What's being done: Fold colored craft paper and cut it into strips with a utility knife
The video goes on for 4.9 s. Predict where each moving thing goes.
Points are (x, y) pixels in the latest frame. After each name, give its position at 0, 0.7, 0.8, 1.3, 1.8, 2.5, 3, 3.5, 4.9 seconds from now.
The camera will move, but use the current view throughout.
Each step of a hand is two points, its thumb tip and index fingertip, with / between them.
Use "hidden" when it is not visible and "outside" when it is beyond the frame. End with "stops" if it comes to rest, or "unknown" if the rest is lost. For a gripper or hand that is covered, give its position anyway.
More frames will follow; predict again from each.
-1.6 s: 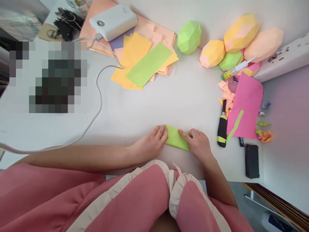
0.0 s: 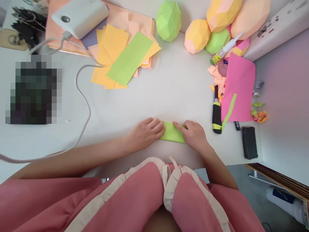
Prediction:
folded green paper strip: (172, 131) (177, 134) (176, 134) (176, 134) (176, 134) (176, 135) (182, 137) (182, 137) (174, 135)
left hand: (156, 129)/(161, 129) (160, 132)/(162, 132) (161, 132)/(162, 132) (156, 132)/(167, 132) (161, 133)/(167, 133) (172, 138)/(180, 135) (173, 140)/(185, 134) (173, 140)/(183, 134) (145, 138)/(151, 140)
right hand: (186, 127)/(175, 122) (202, 137)/(200, 132) (201, 138)/(198, 133) (200, 139)/(197, 133) (200, 139)/(198, 133) (200, 139)/(196, 134) (178, 136)/(185, 127) (203, 147)/(209, 138) (164, 144)/(160, 138)

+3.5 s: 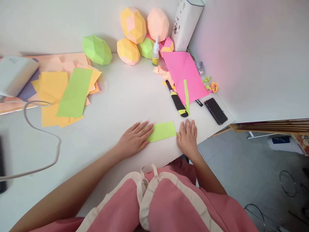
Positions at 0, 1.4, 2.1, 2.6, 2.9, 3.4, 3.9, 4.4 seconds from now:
folded green paper strip: (155, 133) (147, 135) (147, 135) (147, 137) (148, 135) (149, 135) (151, 134) (124, 120)
left hand: (148, 140)/(155, 130) (120, 151)/(127, 150) (119, 152)/(127, 151) (118, 150)/(126, 150) (128, 139)/(132, 139) (129, 138)/(133, 136) (128, 138)/(133, 136) (129, 137)/(128, 138)
right hand: (179, 132)/(181, 123) (143, 148)/(138, 144) (179, 143)/(173, 139) (180, 140)/(177, 138) (144, 133)/(139, 128) (154, 130)/(149, 127) (177, 130)/(173, 126) (182, 126)/(178, 123)

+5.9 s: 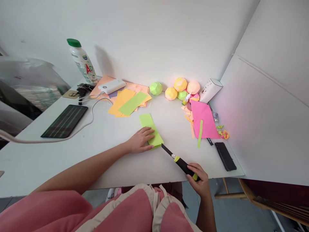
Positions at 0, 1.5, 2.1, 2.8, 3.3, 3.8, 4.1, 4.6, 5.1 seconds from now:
folded green paper strip: (151, 130) (150, 132) (150, 131) (153, 136) (153, 136) (153, 136) (153, 136) (153, 136) (153, 139)
black and green utility knife: (182, 164) (173, 170) (173, 168) (172, 171) (174, 171) (174, 168) (174, 165) (172, 161) (172, 160)
left hand: (153, 147)/(155, 138) (158, 144)/(158, 133) (159, 145)/(159, 134) (160, 152)/(162, 139) (160, 152)/(162, 139) (160, 152)/(161, 139) (160, 152)/(161, 139) (161, 152)/(160, 138) (160, 146)/(157, 136)
right hand: (189, 173)/(186, 167) (180, 181)/(176, 172) (180, 179)/(175, 171) (179, 183)/(174, 174) (180, 182)/(176, 174) (179, 178)/(175, 170) (179, 175)/(175, 167) (178, 171)/(174, 163) (177, 169)/(174, 161)

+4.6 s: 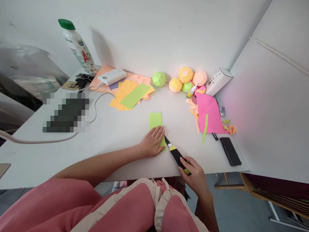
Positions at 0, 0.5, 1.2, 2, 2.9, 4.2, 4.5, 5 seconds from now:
folded green paper strip: (157, 130) (157, 133) (157, 133) (158, 133) (159, 141) stops
black and green utility knife: (177, 156) (177, 154) (177, 149) (179, 153) (177, 154) (176, 146) stops
left hand: (165, 146)/(164, 132) (164, 141)/(161, 130) (165, 141)/(163, 126) (164, 135)/(163, 126) (163, 137)/(164, 127) (164, 138)/(163, 125) stops
right hand: (183, 166)/(179, 158) (182, 164)/(179, 156) (183, 160)/(180, 152) (186, 163)/(183, 155) (183, 164)/(179, 155) (181, 154)/(178, 146) stops

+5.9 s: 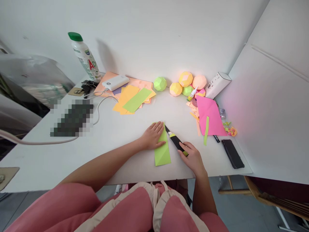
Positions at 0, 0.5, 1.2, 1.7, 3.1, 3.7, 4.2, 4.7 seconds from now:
folded green paper strip: (161, 144) (161, 144) (161, 143) (162, 145) (161, 135) (157, 131) stops
black and green utility knife: (176, 142) (176, 141) (177, 145) (177, 146) (188, 138) (186, 143) (186, 170) (185, 169)
green paper piece: hidden hidden hidden (158, 146) (138, 100) stops
left hand: (166, 142)/(164, 127) (166, 142)/(165, 127) (166, 140)/(163, 124) (156, 127)/(158, 118) (160, 142)/(158, 133) (157, 132)/(160, 128) stops
right hand: (180, 150)/(178, 143) (180, 149)/(178, 142) (182, 152)/(180, 145) (183, 153)/(181, 146) (191, 147)/(191, 141) (190, 153)/(190, 147) (194, 180)/(191, 172) (193, 179)/(190, 171)

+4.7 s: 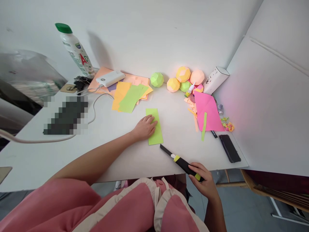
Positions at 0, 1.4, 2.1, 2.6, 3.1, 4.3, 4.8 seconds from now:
folded green paper strip: (154, 126) (154, 126) (154, 126) (154, 126) (157, 133) stops
black and green utility knife: (182, 164) (174, 161) (177, 161) (177, 156) (177, 160) (178, 155) (178, 152)
left hand: (154, 127)/(158, 124) (162, 139)/(162, 127) (162, 139)/(162, 127) (162, 140)/(162, 127) (165, 150)/(165, 134) (165, 145)/(165, 129) (165, 145)/(164, 129)
right hand: (191, 174)/(188, 166) (180, 172)/(177, 164) (184, 171)/(180, 163) (183, 166)/(179, 158) (183, 170)/(179, 163) (184, 165)/(180, 157) (183, 161)/(180, 153)

